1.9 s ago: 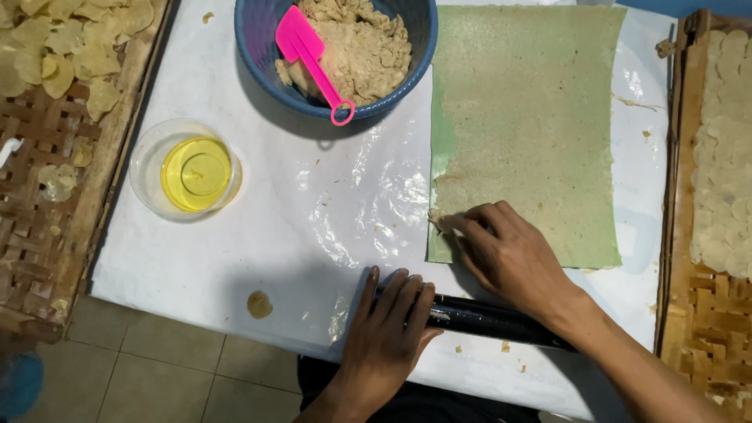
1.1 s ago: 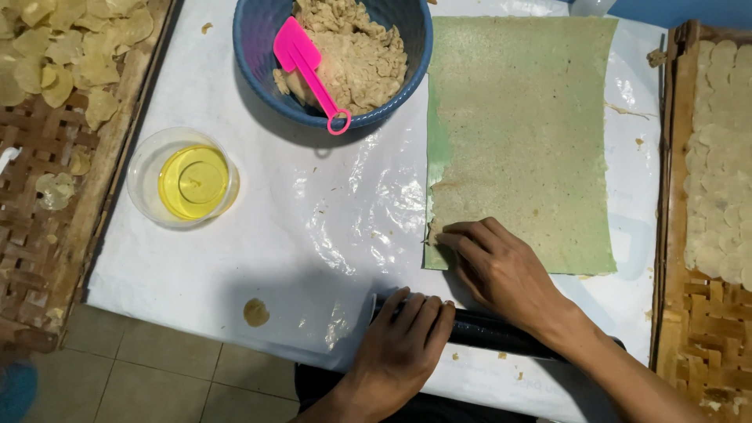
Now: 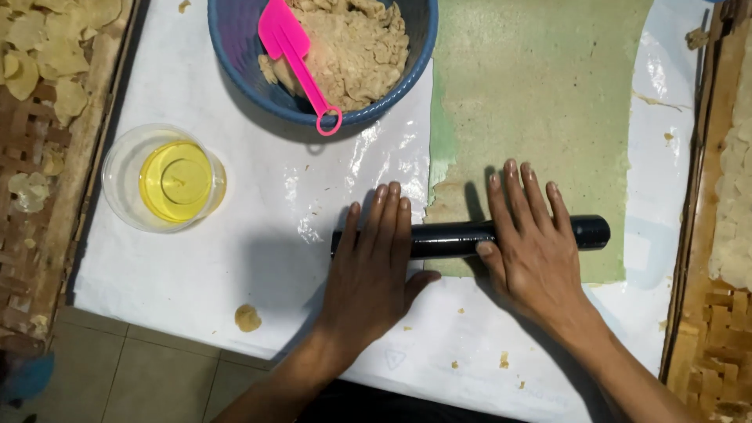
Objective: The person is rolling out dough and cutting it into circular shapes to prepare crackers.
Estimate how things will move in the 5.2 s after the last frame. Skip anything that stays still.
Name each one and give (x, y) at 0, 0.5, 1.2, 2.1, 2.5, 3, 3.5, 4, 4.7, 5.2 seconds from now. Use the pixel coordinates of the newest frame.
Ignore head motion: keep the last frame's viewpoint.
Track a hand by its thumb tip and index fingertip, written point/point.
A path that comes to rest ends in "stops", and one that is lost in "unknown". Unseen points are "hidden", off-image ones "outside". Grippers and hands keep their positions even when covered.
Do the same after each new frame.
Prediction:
black rolling pin: (470, 239) (475, 310) (488, 249) (489, 183) (481, 173) (467, 171) (457, 156) (447, 143) (497, 247) (485, 327)
left hand: (443, 272)/(407, 203) (427, 364)/(412, 329) (433, 266)/(421, 218) (453, 165)/(414, 114) (427, 195)/(426, 155) (431, 213)/(400, 172) (416, 214)/(385, 165) (393, 188)/(374, 145) (444, 276)/(423, 209) (418, 350)/(404, 319)
right hand: (478, 241)/(495, 178) (483, 383)/(498, 321) (488, 266)/(503, 209) (479, 137)/(503, 79) (512, 103)/(531, 33) (468, 174)/(475, 115) (456, 154)/(465, 93) (474, 72)/(468, 36) (496, 232)/(527, 177) (505, 349)/(520, 312)

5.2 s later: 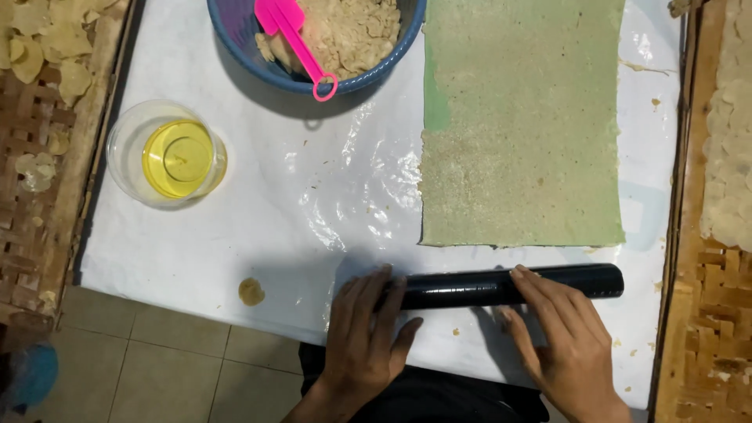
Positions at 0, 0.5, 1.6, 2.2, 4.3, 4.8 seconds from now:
black rolling pin: (482, 288) (476, 304) (475, 311) (459, 344) hidden (472, 334)
green sheet covered with thin dough: (521, 113) (521, 113) (520, 137) (533, 192) stops
left hand: (419, 316)/(403, 283) (415, 318)/(399, 287) (416, 326)/(399, 299) (418, 355)/(397, 317) (402, 310)/(392, 310) (423, 345)/(403, 310)
right hand: (503, 310)/(515, 272) (454, 267)/(420, 247) outside (394, 10)/outside outside (465, 188)/(458, 167)

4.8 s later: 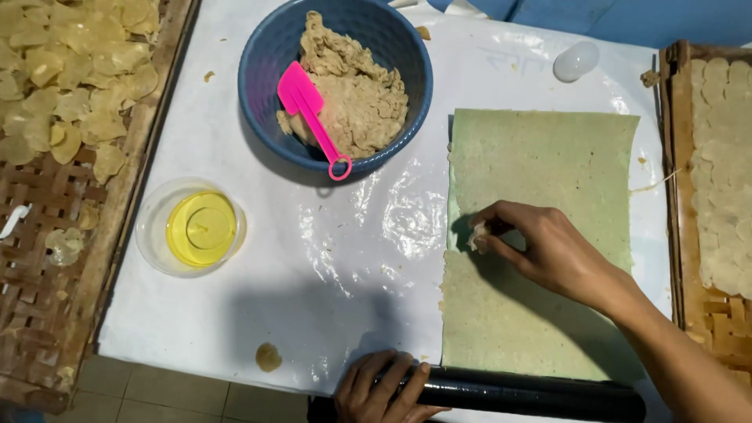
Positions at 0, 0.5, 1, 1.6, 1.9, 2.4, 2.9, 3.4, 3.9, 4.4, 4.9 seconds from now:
black rolling pin: (496, 391) (510, 397) (531, 416) (491, 307) (485, 262) (481, 236) (486, 244) (491, 283) (487, 286) (481, 243) (481, 237)
small lump of dough: (478, 237) (465, 244) (475, 253) (466, 251) (466, 251) (466, 251) (466, 251) (466, 251) (466, 247) (467, 242) (467, 237)
left hand: (446, 403)/(425, 366) (456, 411)/(441, 370) (476, 405)/(490, 388) (455, 321)/(464, 284) (458, 280)/(453, 240) (466, 230)/(440, 180) (470, 242)/(440, 188) (449, 321)/(456, 275) (443, 314)/(451, 275) (443, 261)/(448, 221) (462, 252)/(441, 201)
right hand: (481, 247)/(474, 228) (483, 271)/(464, 242) (486, 271)/(479, 251) (536, 267)/(516, 248) (500, 258)/(495, 222) (495, 208)/(500, 160) (498, 217)/(505, 169) (482, 244)/(464, 214) (505, 267)/(482, 251) (496, 229)/(488, 194) (494, 213)/(493, 166)

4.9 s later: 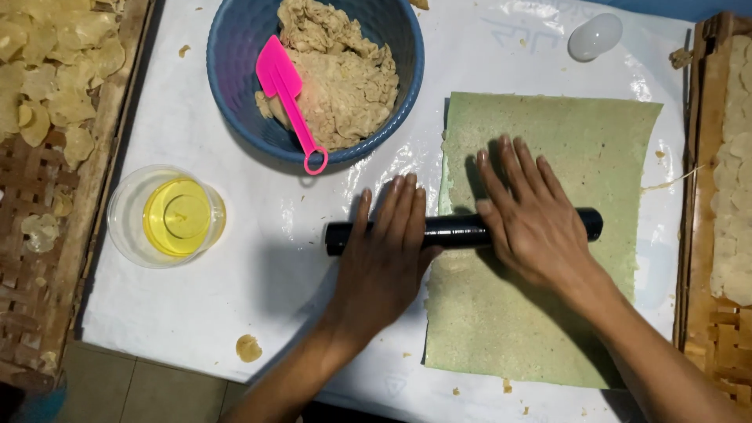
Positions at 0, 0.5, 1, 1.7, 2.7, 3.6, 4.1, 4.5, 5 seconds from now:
black rolling pin: (464, 231) (465, 274) (468, 242) (465, 253) (451, 195) (459, 210) (464, 217) (441, 185) (436, 175)
left hand: (442, 247)/(420, 192) (434, 331)/(422, 284) (451, 263)/(422, 206) (449, 282)/(425, 218) (412, 228)/(384, 180) (421, 244)/(395, 196) (418, 267)/(395, 223) (419, 264)/(383, 213) (418, 273)/(387, 220)
right hand: (480, 205)/(484, 150) (487, 306)/(501, 239) (483, 229)/(492, 169) (480, 244)/(488, 178) (438, 149)/(444, 94) (456, 205)/(458, 153) (465, 231)/(472, 177) (426, 149)/(434, 92) (420, 128)/(431, 77)

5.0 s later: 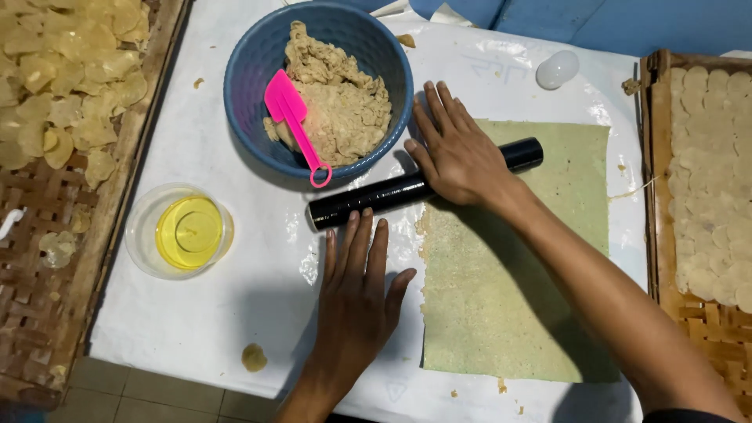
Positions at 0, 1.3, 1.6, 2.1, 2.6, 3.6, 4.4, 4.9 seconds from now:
black rolling pin: (425, 184) (454, 266) (441, 236) (430, 219) (415, 213) (415, 206) (406, 233) (378, 232)
left hand: (412, 274)/(382, 224) (431, 294)/(419, 258) (419, 269)/(394, 224) (412, 267)/(378, 219) (387, 249)/(369, 210) (381, 260)/(358, 219) (385, 292)/(351, 253) (352, 308)/(335, 276)
right hand: (409, 144)/(417, 100) (507, 233)/(508, 183) (445, 202)/(438, 161) (428, 183)/(425, 140) (475, 108)/(457, 75) (392, 165)/(388, 160) (389, 213)/(382, 177) (472, 217)/(463, 198)

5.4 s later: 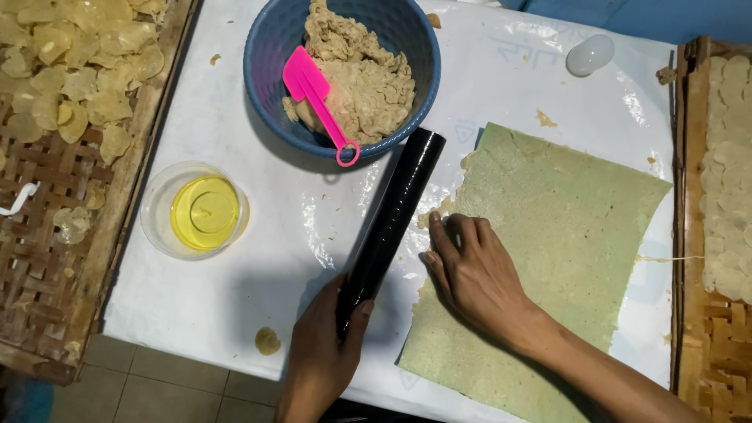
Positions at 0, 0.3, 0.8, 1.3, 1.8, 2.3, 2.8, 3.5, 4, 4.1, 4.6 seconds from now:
black rolling pin: (389, 227) (391, 228) (388, 229) (391, 225) (390, 226) (427, 220) (445, 227) (438, 194) (454, 226) (445, 220) (447, 227)
left hand: (365, 309)/(352, 281) (365, 310)/(351, 280) (365, 308)/(352, 279) (366, 303)/(353, 276) (367, 304)/(354, 275) (396, 293)/(378, 253) (425, 281)/(405, 238) (408, 271)/(386, 229) (416, 288)/(396, 246) (407, 280)/(386, 241) (416, 295)/(390, 247)
right hand: (425, 254)/(433, 213) (442, 235)/(450, 203) (454, 189)/(459, 158) (489, 193)/(489, 189) (472, 197)/(471, 186) (473, 220)/(465, 181) (463, 221)/(463, 168) (539, 175)/(497, 163) (449, 234)/(446, 183) (431, 216)/(421, 172) (442, 236)/(437, 185)

